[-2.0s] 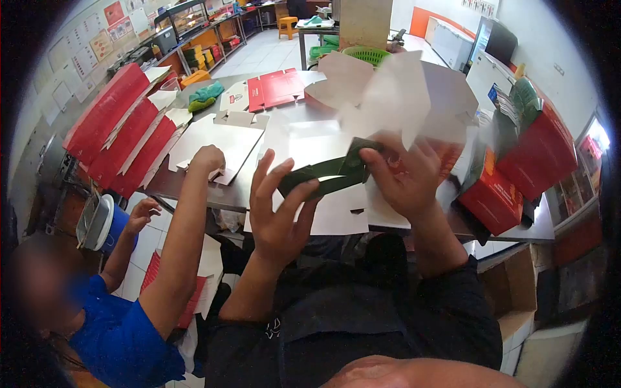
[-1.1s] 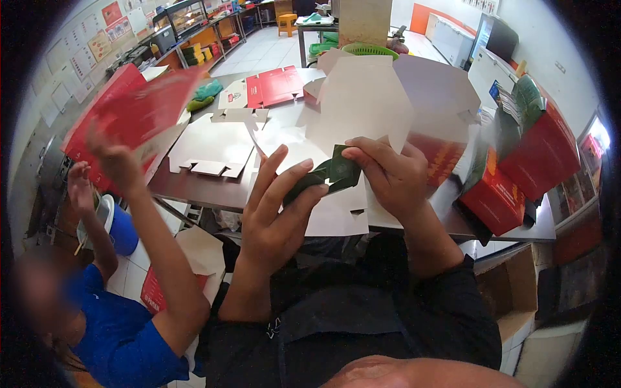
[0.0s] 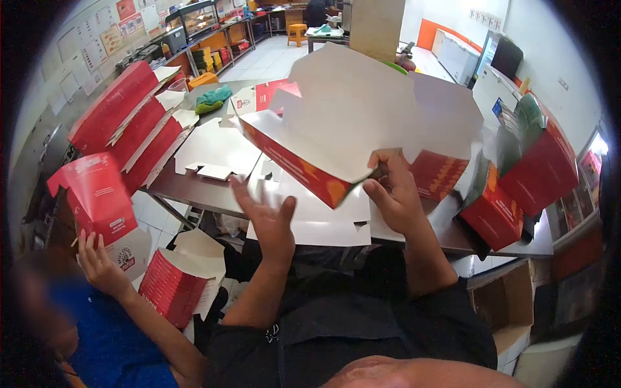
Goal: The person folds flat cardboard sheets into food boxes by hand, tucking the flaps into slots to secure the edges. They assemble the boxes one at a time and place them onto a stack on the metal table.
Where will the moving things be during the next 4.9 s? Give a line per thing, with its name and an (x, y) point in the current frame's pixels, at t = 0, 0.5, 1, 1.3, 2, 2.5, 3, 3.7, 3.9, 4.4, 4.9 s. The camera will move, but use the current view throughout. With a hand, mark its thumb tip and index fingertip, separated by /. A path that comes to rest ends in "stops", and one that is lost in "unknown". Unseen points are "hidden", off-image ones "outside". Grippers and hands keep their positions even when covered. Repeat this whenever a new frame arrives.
red and green cardboard food box: (325, 141) (275, 163) (341, 189) (320, 192) (312, 172) (308, 180) (294, 177) (293, 177) (299, 183) (318, 187) (347, 211)
left hand: (287, 195)/(225, 176) (308, 218)/(263, 176) (345, 266)/(341, 207) (331, 251)/(312, 204) (330, 217)/(315, 200) (327, 213)/(310, 190) (305, 213)/(284, 206) (310, 216)/(295, 209) (315, 221)/(295, 215) (324, 222)/(318, 214) (315, 261)/(339, 240)
right hand: (359, 183)/(371, 164) (373, 181)/(361, 159) (359, 161)/(323, 148) (387, 172)/(349, 148) (339, 234)/(335, 225) (340, 224)/(331, 213) (336, 202)/(347, 203) (342, 205)/(354, 208) (342, 214)/(356, 213) (337, 220)/(343, 215) (364, 213)/(362, 208)

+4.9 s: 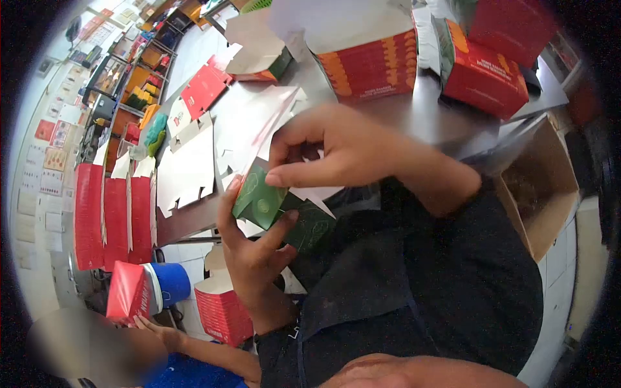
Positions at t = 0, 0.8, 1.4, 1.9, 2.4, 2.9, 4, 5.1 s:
red and green cardboard food box: (277, 184) (279, 207) (264, 166) (247, 139) (272, 63) outside (308, 59) (339, 32)
stack of nested red and orange boxes: (369, 66) (369, 66) (369, 66) (369, 66) (369, 66) (375, 72) (367, 110) (340, 102)
left hand: (290, 241)/(291, 215) (312, 257)/(288, 245) (287, 215)/(292, 217) (292, 169)/(273, 158) (322, 143)/(142, 139) (339, 84)/(335, 73) (347, 138)/(346, 103) (346, 137)/(346, 109)
right hand: (277, 190)/(282, 178) (299, 220)/(324, 195) (284, 201)/(303, 181) (286, 232)/(241, 116) (380, 89)/(364, 70) (430, 17)/(422, 11) (347, 90)/(338, 64) (381, 15)/outside

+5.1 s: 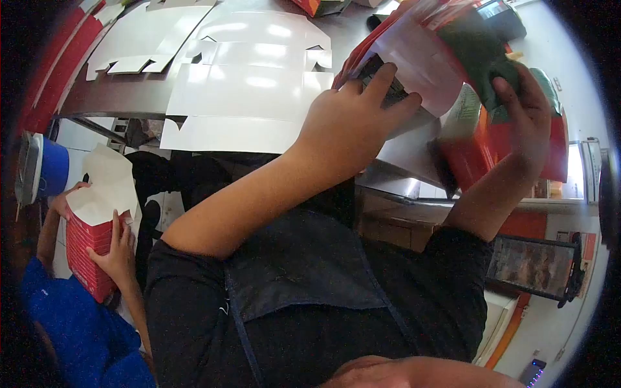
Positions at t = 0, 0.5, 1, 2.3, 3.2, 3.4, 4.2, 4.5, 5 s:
red and green cardboard food box: (451, 48) (414, 51) (418, 53) (430, 33) (438, 54) (431, 56) (430, 45) (432, 44) (448, 47)
stack of nested red and orange boxes: (374, 82) (385, 84) (382, 80) (398, 99) (398, 111) (404, 109) (405, 94) (406, 105) (409, 91)
left hand: (384, 118)/(411, 99) (382, 121)/(406, 98) (403, 123)/(415, 111) (392, 101)/(396, 84) (391, 114)/(394, 83) (388, 119)/(396, 81) (415, 126)/(416, 66) (420, 88)/(407, 44) (408, 38)/(405, 33)
right hand: (495, 79)/(496, 60) (435, 88)/(440, 72) (434, 89)/(439, 75) (404, 50)/(408, 52) (466, 46)/(460, 40) (457, 51)/(451, 40) (454, 51)/(450, 45) (461, 60)/(454, 53) (482, 86)/(469, 69)

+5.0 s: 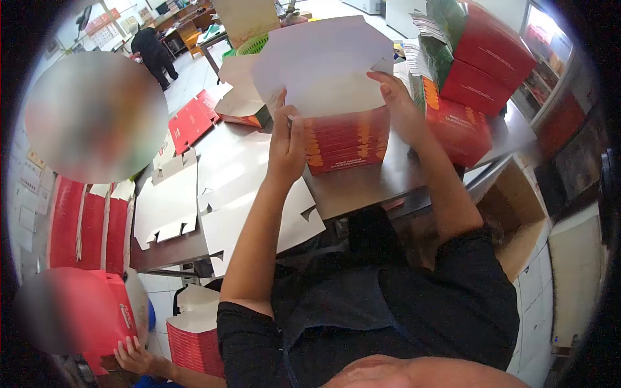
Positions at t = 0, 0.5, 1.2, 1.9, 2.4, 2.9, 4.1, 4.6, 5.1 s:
red and green cardboard food box: (247, 199) (247, 199) (247, 199) (237, 199) (184, 172) (206, 222) (225, 222) (230, 232) (221, 233)
stack of nested red and orange boxes: (344, 141) (348, 136) (369, 134) stops
left hand: (298, 117)/(299, 110) (303, 121)/(297, 116) (290, 246)/(282, 230) (263, 237)/(260, 233) (172, 210)/(171, 212) (151, 287)/(155, 240) (261, 263)/(230, 242) (237, 267)/(222, 236) (223, 259)/(207, 239)
right hand: (383, 84)/(371, 76) (376, 81)/(372, 84) (515, 219)/(502, 209) (317, 188)/(309, 154) (291, 205)/(258, 131) (251, 225)/(217, 243) (289, 214)/(249, 183) (296, 250)/(268, 269) (292, 246)/(264, 250)

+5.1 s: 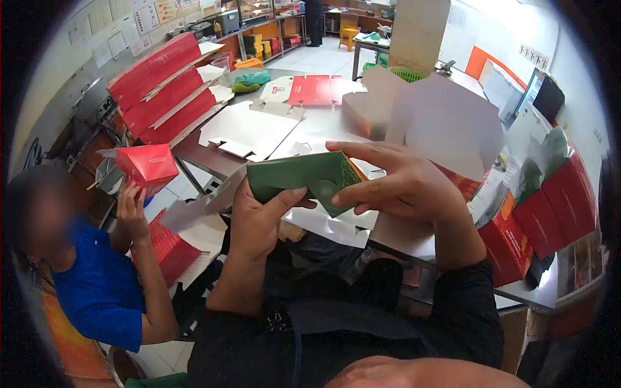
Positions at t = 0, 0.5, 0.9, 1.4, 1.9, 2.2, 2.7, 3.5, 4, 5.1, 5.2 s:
red and green cardboard food box: (291, 178) (297, 174) (301, 179) (311, 177) (293, 178) (293, 182) (296, 173) (302, 180) stops
left hand: (296, 186)/(295, 164) (300, 183)/(302, 160) (317, 197)/(308, 166) (322, 198)/(327, 175) (327, 199)/(324, 176) (326, 202)/(320, 179) (322, 199)/(304, 169) (297, 195)/(294, 162) (310, 196)/(300, 168) (293, 179)/(291, 165) (297, 180)/(297, 167)
right hand: (358, 219)/(340, 203) (353, 210)/(333, 178) (360, 222)/(335, 187) (358, 223)/(338, 192) (362, 221)/(342, 193) (364, 219)/(345, 197) (346, 200)/(348, 140) (354, 214)/(338, 193) (353, 210)/(337, 198) (346, 210)/(329, 187) (346, 212)/(331, 189)

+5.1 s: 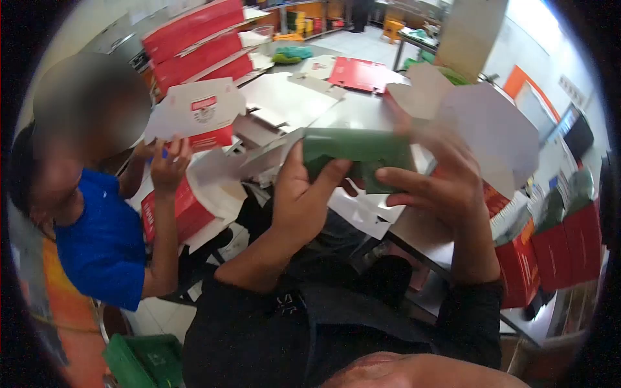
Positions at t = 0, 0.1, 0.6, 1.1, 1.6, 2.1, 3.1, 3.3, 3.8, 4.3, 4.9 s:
red and green cardboard food box: (340, 153) (344, 154) (362, 139) (367, 131) (369, 100) (400, 96) (359, 97) (356, 101) (361, 86) (304, 101) (297, 119)
left hand: (342, 155)/(341, 140) (347, 157)/(347, 144) (355, 170)/(358, 135) (347, 202)/(355, 165) (319, 183)/(305, 147) (353, 174)/(307, 115) (318, 152)/(341, 139) (321, 151)/(346, 140) (316, 145)/(229, 101) (239, 142)/(255, 97) (330, 179)/(251, 125)
right hand: (388, 199)/(381, 171) (389, 201)/(383, 173) (387, 179)/(427, 162) (377, 210)/(401, 176) (385, 105)/(392, 74) (445, 81)/(443, 72) (384, 99)/(387, 92) (382, 102)/(385, 95) (399, 113)/(412, 86) (413, 127)/(406, 110) (370, 141)/(367, 87)

